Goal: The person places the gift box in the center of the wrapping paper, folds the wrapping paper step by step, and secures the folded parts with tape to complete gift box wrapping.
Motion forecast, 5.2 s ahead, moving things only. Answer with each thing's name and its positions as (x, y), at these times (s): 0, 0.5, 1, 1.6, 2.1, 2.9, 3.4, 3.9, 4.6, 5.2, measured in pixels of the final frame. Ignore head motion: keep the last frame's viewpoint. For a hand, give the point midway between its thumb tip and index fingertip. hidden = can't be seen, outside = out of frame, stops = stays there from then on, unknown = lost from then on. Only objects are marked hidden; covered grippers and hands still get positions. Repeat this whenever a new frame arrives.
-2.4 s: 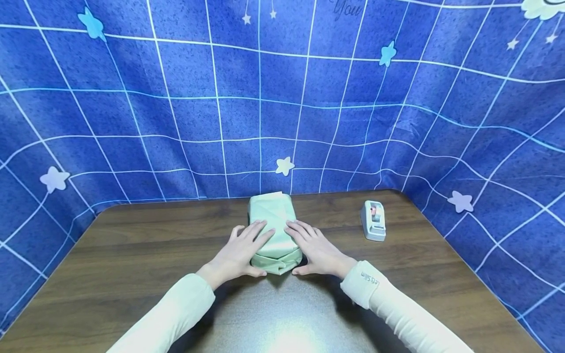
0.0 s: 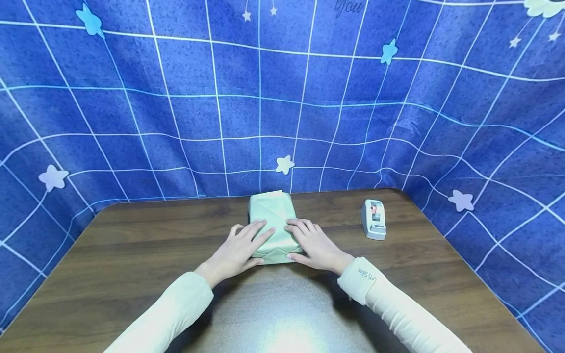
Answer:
right hand: (279, 241) (280, 242) (282, 244) (282, 245) (280, 248) (279, 242) (278, 242) (287, 233) (337, 214) (372, 226)

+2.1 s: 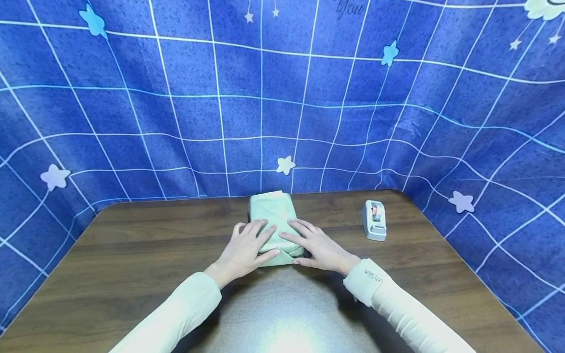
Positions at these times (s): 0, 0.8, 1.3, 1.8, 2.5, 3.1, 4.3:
right hand: (281, 248) (279, 242) (279, 242) (287, 233) (338, 215) (372, 227) (371, 224)

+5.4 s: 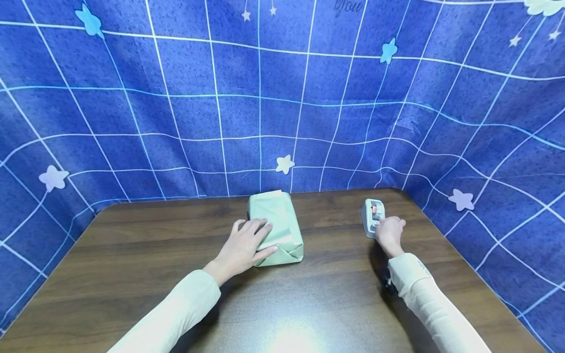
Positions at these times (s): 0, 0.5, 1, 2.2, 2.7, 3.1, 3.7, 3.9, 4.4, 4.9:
right hand: (379, 225) (377, 232) (375, 234) (375, 234) (373, 227) (339, 217) (287, 233) (281, 237) stops

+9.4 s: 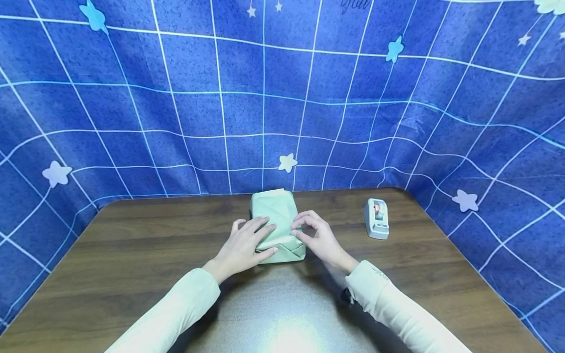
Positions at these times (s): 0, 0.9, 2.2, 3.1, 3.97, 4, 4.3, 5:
piece of clear tape: (292, 231) (293, 236) (290, 238) (282, 244) stops
right hand: (286, 230) (285, 230) (285, 239) (276, 246) (275, 243) stops

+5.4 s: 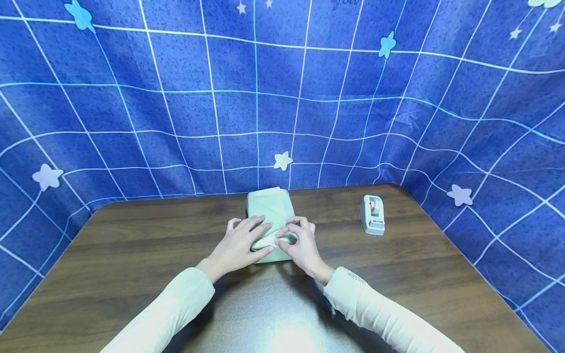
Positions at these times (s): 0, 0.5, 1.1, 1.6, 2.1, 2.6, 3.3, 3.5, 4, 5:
right hand: (270, 239) (270, 240) (270, 242) (270, 241) (270, 241) (274, 232) (286, 226) (284, 226) (283, 223) (285, 228)

